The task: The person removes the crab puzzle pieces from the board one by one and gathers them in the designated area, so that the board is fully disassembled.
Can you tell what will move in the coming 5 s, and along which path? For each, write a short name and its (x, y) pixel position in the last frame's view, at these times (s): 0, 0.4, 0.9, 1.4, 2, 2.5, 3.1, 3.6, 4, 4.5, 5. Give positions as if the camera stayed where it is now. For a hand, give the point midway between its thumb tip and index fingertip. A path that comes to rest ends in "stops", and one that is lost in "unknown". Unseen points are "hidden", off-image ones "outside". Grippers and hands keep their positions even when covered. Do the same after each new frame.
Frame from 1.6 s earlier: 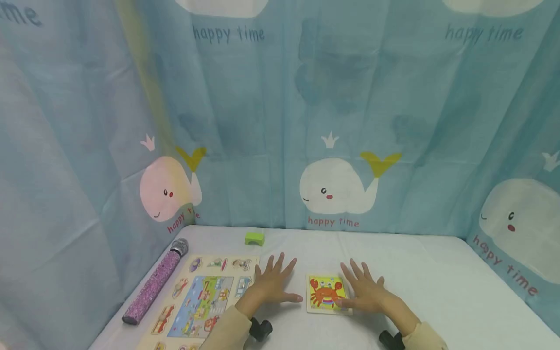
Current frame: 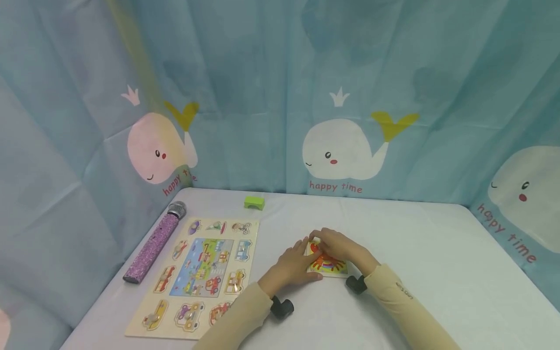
crab puzzle corner piece with red claw: (314, 247) (314, 247) (315, 246) (315, 244) (342, 233) (350, 237) stops
yellow puzzle piece with crab eyes: (325, 249) (325, 249) (325, 249) (325, 249) (325, 249) (325, 249) (325, 249) (325, 249) (323, 248) (320, 246) (333, 237)
right hand: (309, 245) (309, 246) (310, 245) (311, 241) (339, 230) (348, 233) (326, 239) (311, 249) (311, 249) (317, 243) (332, 233)

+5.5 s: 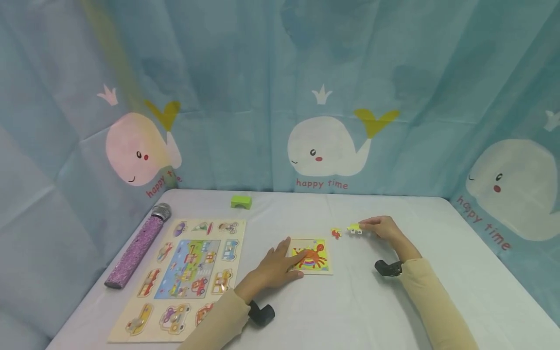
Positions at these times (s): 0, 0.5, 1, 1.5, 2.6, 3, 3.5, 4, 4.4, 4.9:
crab puzzle corner piece with red claw: (320, 247) (320, 247) (320, 247) (319, 246) (321, 245) (327, 238) (369, 230) (372, 234) stops
right hand: (355, 226) (356, 229) (339, 231) (311, 250) (315, 245) (326, 233) (369, 226) (373, 230) (360, 227) (300, 250)

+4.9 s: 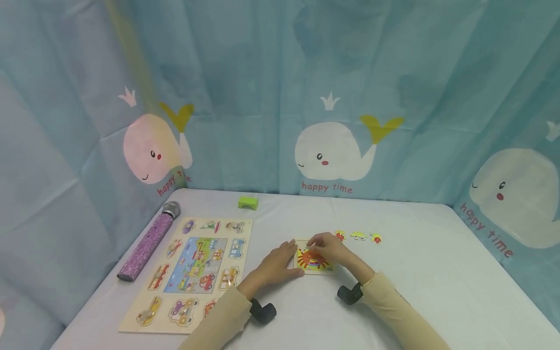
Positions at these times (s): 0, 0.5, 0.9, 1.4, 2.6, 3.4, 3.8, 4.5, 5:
puzzle edge piece with crab legs: (304, 256) (302, 255) (302, 255) (303, 255) (304, 252) (343, 248) (345, 252) hidden hidden
right hand: (305, 250) (302, 251) (302, 252) (302, 251) (303, 251) (341, 248) (346, 250) (312, 248) (307, 251)

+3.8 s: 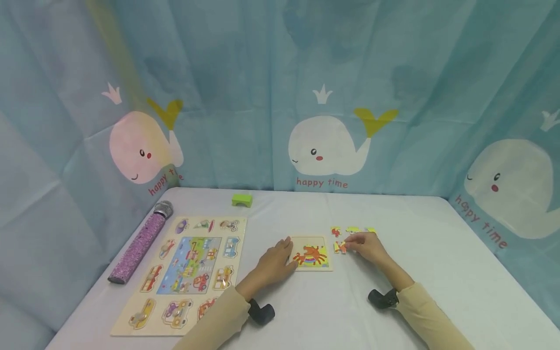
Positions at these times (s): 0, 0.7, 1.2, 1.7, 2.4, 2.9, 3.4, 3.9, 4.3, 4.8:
puzzle piece with orange crab body: (312, 251) (312, 251) (309, 250) (310, 248) (313, 249) (316, 245) (352, 246) (359, 248) stops
right hand: (341, 246) (308, 246) (302, 249) (302, 249) (309, 247) (313, 242) (349, 243) (359, 244) (357, 244) (321, 244)

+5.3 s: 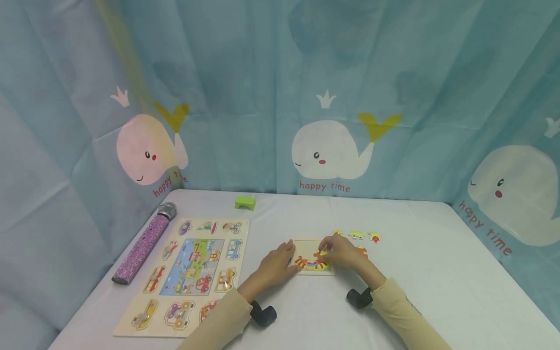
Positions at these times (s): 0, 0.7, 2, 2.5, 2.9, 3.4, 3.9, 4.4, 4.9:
puzzle edge piece with crab legs: (321, 256) (322, 255) (379, 245) (379, 249) (379, 249) stops
right hand: (314, 258) (314, 260) (379, 247) (381, 253) (382, 254) (367, 251) (305, 253) (296, 259) (297, 261)

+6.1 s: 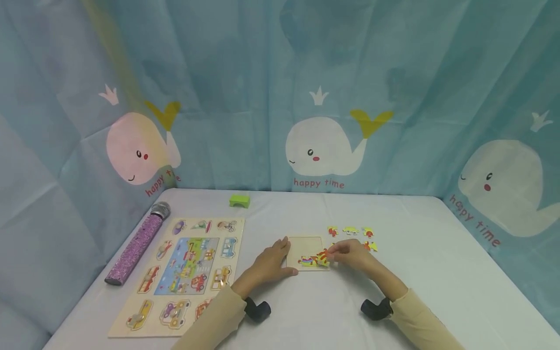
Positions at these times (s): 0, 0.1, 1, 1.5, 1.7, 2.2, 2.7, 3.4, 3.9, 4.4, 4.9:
puzzle corner piece with striped crab legs: (323, 258) (328, 261) (340, 266) stops
puzzle piece with rainbow stripes: (306, 261) (306, 261) (306, 261) (306, 261) (306, 261) (306, 261) (307, 261) (315, 255) (315, 253) (356, 259) (363, 271)
right hand: (323, 258) (330, 261) (335, 262) (302, 260) (299, 264) (299, 265) (300, 262) (312, 254) (314, 251) (353, 256) (360, 267)

